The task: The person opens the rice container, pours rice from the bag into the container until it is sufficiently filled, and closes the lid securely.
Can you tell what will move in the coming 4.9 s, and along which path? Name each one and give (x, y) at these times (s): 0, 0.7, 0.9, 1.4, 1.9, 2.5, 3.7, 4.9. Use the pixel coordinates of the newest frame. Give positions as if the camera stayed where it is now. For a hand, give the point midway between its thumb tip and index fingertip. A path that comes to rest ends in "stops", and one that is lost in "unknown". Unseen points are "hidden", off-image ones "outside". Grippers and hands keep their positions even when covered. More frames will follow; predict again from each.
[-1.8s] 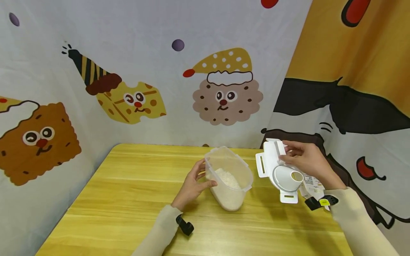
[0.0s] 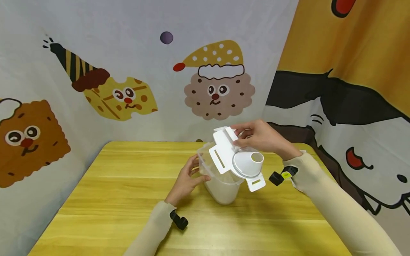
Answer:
translucent plastic rice container: (222, 181) (222, 187) stops
white lid with spout and latches: (236, 156) (225, 162) (224, 162) stops
right hand: (233, 137) (219, 143) (216, 145) (214, 146) (214, 146) (215, 144) (231, 166) (235, 173)

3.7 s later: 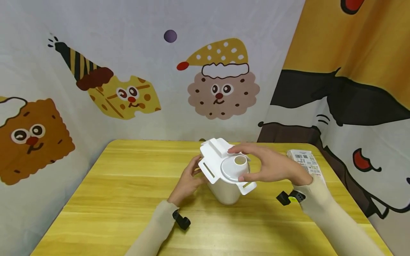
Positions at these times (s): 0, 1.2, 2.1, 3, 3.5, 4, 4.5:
right hand: (235, 166) (239, 174) (237, 172) (235, 167) (240, 164) (243, 162) (249, 162)

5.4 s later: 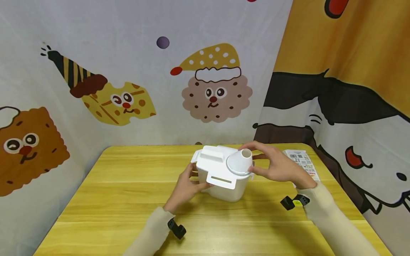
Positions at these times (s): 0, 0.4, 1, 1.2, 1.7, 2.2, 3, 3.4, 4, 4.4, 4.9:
right hand: (245, 160) (245, 158) (246, 157) (246, 155) (246, 148) (245, 148) (240, 164) (234, 173) (229, 180) stops

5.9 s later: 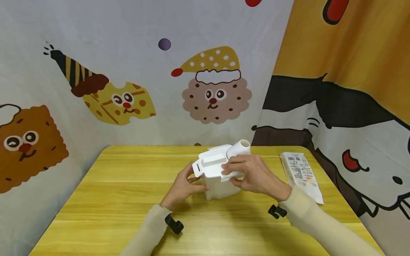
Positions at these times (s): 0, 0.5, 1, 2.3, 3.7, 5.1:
left hand: (208, 175) (208, 175) (208, 175) (207, 175) (212, 180) (217, 185)
right hand: (228, 178) (229, 177) (227, 176) (240, 158) (241, 153) (239, 149)

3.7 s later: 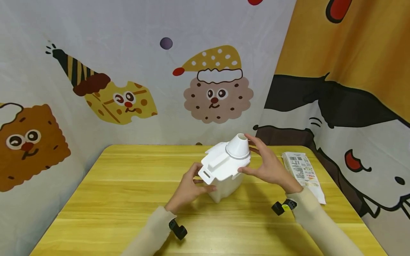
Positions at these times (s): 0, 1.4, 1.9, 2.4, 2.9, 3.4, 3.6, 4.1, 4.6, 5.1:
left hand: (213, 179) (218, 184) (216, 176) (218, 173) (217, 173) (220, 174) (221, 175) (223, 176) (224, 177) (219, 175)

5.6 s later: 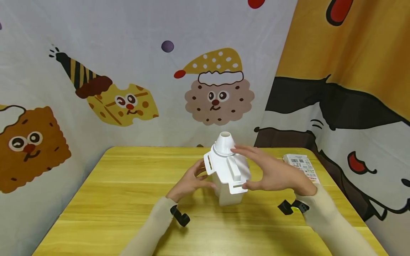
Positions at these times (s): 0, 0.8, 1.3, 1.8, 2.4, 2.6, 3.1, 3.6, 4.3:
right hand: (239, 169) (233, 175) (234, 175) (234, 175) (232, 170) (233, 168) (234, 168) (239, 168) (242, 167)

